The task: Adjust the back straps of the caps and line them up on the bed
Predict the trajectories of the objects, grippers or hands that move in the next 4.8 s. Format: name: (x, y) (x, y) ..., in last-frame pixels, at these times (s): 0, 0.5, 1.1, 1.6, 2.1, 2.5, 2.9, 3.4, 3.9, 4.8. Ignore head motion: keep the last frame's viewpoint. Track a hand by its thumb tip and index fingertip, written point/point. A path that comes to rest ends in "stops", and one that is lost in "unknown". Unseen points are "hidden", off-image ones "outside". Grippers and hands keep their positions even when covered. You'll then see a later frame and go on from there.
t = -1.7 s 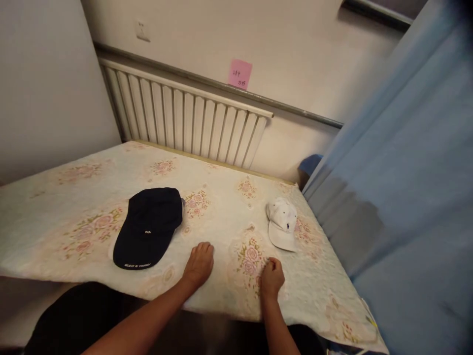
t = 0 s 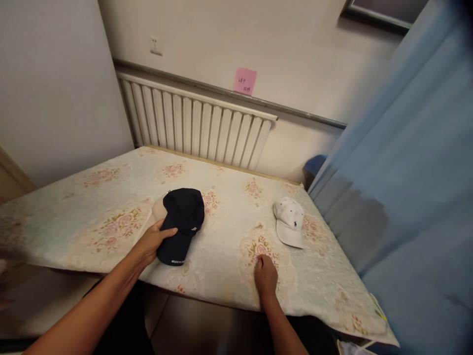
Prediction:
dark navy baseball cap: (181, 223) (214, 232) (231, 262) (232, 268) (236, 275) (230, 283) (229, 289) (227, 289) stops
left hand: (180, 230)/(179, 218) (215, 240)/(214, 223) (229, 252)/(233, 247) (218, 241)/(233, 243) (227, 258)/(236, 251) (218, 244)/(229, 246) (224, 260)/(230, 249) (215, 247)/(219, 245) (209, 249)/(219, 252) (210, 269)/(212, 265)
right hand: (261, 260)/(258, 258) (259, 263)/(254, 260) (248, 261)/(242, 256) (250, 263)/(245, 255) (253, 261)/(244, 256) (251, 265)/(246, 259) (249, 269)/(247, 258) (250, 270)/(249, 262) (251, 270)/(250, 264) (256, 264)/(252, 257)

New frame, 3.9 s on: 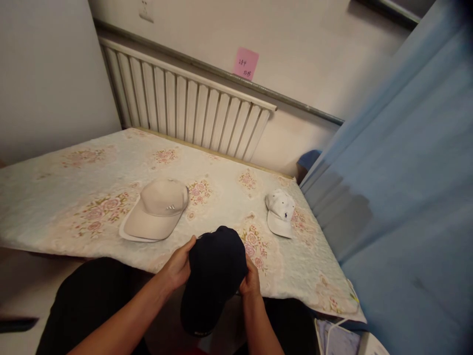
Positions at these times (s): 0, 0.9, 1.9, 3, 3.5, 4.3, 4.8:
dark navy baseball cap: (215, 274) (214, 272) (226, 275) (213, 249) (209, 251) (206, 234) (197, 238)
left hand: (199, 237)/(210, 239) (200, 256)/(202, 251) (200, 267)/(210, 260) (201, 242)/(210, 235) (200, 238)/(208, 235) (192, 226)/(202, 220) (189, 222)/(198, 217)
right hand: (240, 257)/(240, 252) (246, 252)/(243, 245) (265, 247)/(262, 241) unknown

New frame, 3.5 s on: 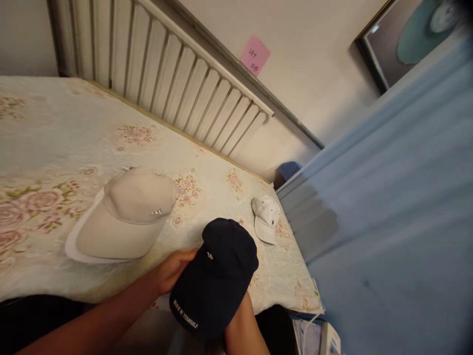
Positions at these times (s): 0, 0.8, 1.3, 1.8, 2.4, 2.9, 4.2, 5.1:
dark navy baseball cap: (218, 274) (210, 250) (197, 255) (195, 261) (193, 263) (193, 264) (194, 266) (194, 267)
left hand: (204, 256)/(214, 252) (193, 240)/(203, 232) (188, 235)/(197, 228) (188, 236)/(201, 235) (189, 236)/(201, 249) unknown

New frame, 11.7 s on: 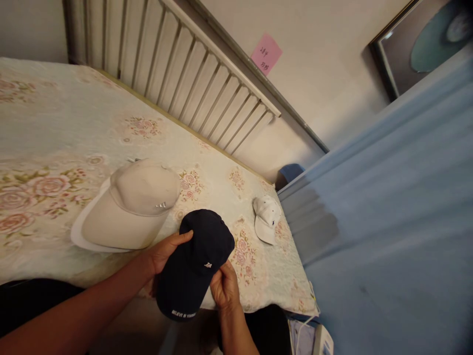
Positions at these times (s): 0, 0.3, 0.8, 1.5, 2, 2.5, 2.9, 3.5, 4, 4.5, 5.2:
left hand: (193, 233)/(201, 249) (194, 234)/(202, 246) (195, 235)/(202, 246) (194, 233)/(203, 243) (196, 236)/(205, 243) (195, 240)/(204, 236) (195, 242)/(204, 234) (196, 240)/(203, 232) stops

